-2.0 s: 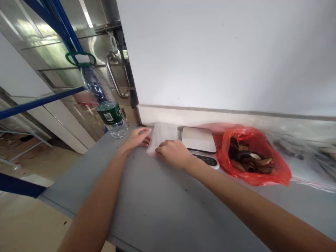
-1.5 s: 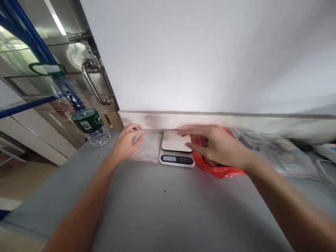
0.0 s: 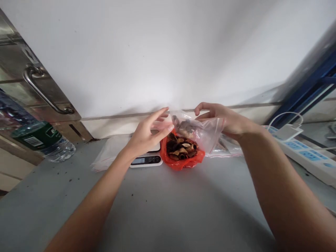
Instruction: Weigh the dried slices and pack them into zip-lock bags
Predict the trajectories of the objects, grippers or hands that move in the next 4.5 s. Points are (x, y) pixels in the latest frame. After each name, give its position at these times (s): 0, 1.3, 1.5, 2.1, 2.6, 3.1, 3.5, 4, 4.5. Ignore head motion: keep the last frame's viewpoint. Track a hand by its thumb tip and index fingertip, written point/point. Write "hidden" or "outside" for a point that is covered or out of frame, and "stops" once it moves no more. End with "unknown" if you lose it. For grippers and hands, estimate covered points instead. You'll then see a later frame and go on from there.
clear zip-lock bag for dried slices: (195, 131) (159, 139) (159, 140) (159, 136) (164, 125) (174, 119) (186, 114) (166, 129) (115, 130)
left hand: (174, 127)/(172, 112) (170, 144)/(161, 151) (164, 141)/(159, 155) (158, 135)/(156, 142) (149, 119)/(146, 111) (165, 108)/(163, 107) (187, 98)/(187, 99) (154, 115)/(151, 119) (102, 137)/(100, 141)
right hand: (196, 128)/(197, 117) (160, 144)/(175, 145) (160, 144)/(172, 145) (169, 136)/(160, 140) (166, 137)/(162, 104) unknown

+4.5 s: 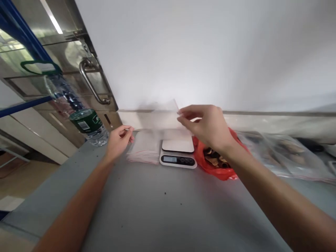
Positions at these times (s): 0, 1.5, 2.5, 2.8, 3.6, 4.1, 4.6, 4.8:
clear zip-lock bag for dried slices: (156, 122) (160, 144) stops
clear zip-lock bag for dried slices: (294, 154) (294, 154) (310, 146) (265, 148) (218, 135) (215, 138) (212, 137) (212, 130)
left hand: (137, 127)/(135, 131) (228, 149)/(231, 153) (234, 142)/(232, 142) (250, 133)/(237, 127) (200, 118)/(193, 112) (225, 140)/(217, 146) (209, 138)/(206, 146) (197, 122)/(199, 128)
right hand: (177, 119)/(173, 118) (260, 142)/(252, 132) (281, 128)/(286, 124) (252, 142)/(249, 135) (237, 143)/(241, 145) (221, 142)/(225, 142) (219, 142)/(228, 144) (222, 131)/(233, 132)

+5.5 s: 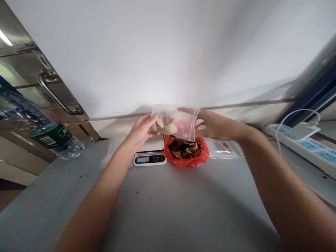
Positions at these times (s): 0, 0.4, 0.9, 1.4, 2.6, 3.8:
clear zip-lock bag for dried slices: (176, 123) (186, 123) (193, 118) (193, 107) (110, 155) (114, 151)
left hand: (162, 114)/(160, 120) (176, 113)/(177, 108) (190, 103)/(191, 102) (185, 90)/(184, 87) (100, 137)/(107, 146) (127, 135)/(136, 136)
right hand: (184, 135)/(174, 114) (213, 133)/(213, 138) (202, 134)/(201, 128) (198, 130)/(197, 130) (115, 149)/(116, 152) (157, 142)/(155, 146)

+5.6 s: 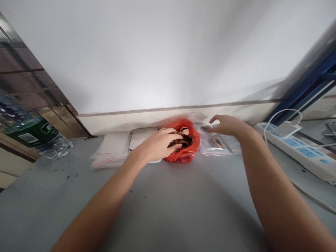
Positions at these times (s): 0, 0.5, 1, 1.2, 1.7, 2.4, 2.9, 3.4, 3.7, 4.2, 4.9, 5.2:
clear zip-lock bag for dried slices: (214, 141) (216, 136) (183, 141) (166, 133) (157, 139) (159, 137) (155, 132) (162, 127) (171, 118) (181, 114) (188, 124) (185, 108)
left hand: (178, 144)/(183, 143) (178, 140)/(180, 141) (165, 115)/(166, 118) (151, 112)/(149, 115) (150, 121)/(148, 120) (165, 138)/(165, 146) (148, 127)/(149, 135) (147, 114)/(150, 113) (153, 111)/(152, 114) (172, 102)/(173, 99) (186, 109)/(187, 109) (186, 92)/(184, 93)
right hand: (209, 131)/(207, 127) (216, 128)/(211, 123) (179, 121)/(188, 105) (174, 130)/(180, 125) (169, 138)/(170, 134) (157, 136)/(170, 137) (164, 133)/(174, 134) (166, 139)/(156, 115) (178, 131)/(170, 101) (204, 131)/(196, 126) (192, 127)/(193, 132) (192, 122)/(191, 124)

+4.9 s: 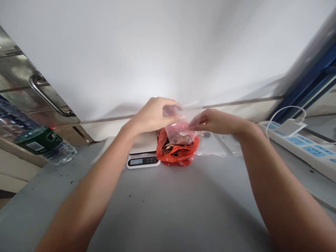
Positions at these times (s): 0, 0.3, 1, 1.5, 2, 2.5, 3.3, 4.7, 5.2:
clear zip-lock bag for dried slices: (182, 127) (177, 113) (164, 119) (112, 133) (97, 156) (107, 154) stops
clear zip-lock bag for dried slices: (211, 143) (211, 143) (211, 143) (211, 143) (211, 143) (211, 143) hidden (211, 139) (176, 135)
left hand: (181, 113)/(182, 113) (178, 97)/(177, 97) (160, 106)/(153, 93) (120, 122)/(118, 120) (91, 140)/(102, 150) (117, 150)/(123, 144) (178, 170)/(175, 161) (186, 147)/(183, 155) (153, 112)/(159, 116)
right hand: (188, 130)/(191, 135) (188, 125)/(188, 126) (183, 118)/(187, 121) (142, 128)/(150, 137) (105, 148)/(111, 153) (116, 168)/(118, 167) unknown

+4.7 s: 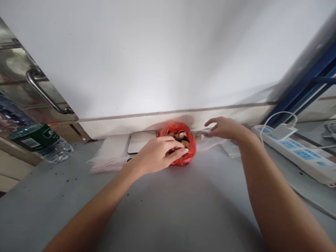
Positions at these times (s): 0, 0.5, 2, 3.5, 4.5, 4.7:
clear zip-lock bag for dried slices: (209, 141) (178, 135) (159, 138) (167, 121) (181, 119) (181, 116)
left hand: (186, 148)/(182, 155) (154, 112)/(159, 117) (170, 147)/(162, 151) (149, 119)/(151, 119) (179, 110)/(182, 105) (180, 106)/(185, 100)
right hand: (211, 135)/(202, 127) (178, 119)/(176, 108) (158, 140)/(168, 141) (172, 136)/(165, 108) (191, 131)/(191, 133) (193, 132)/(191, 130)

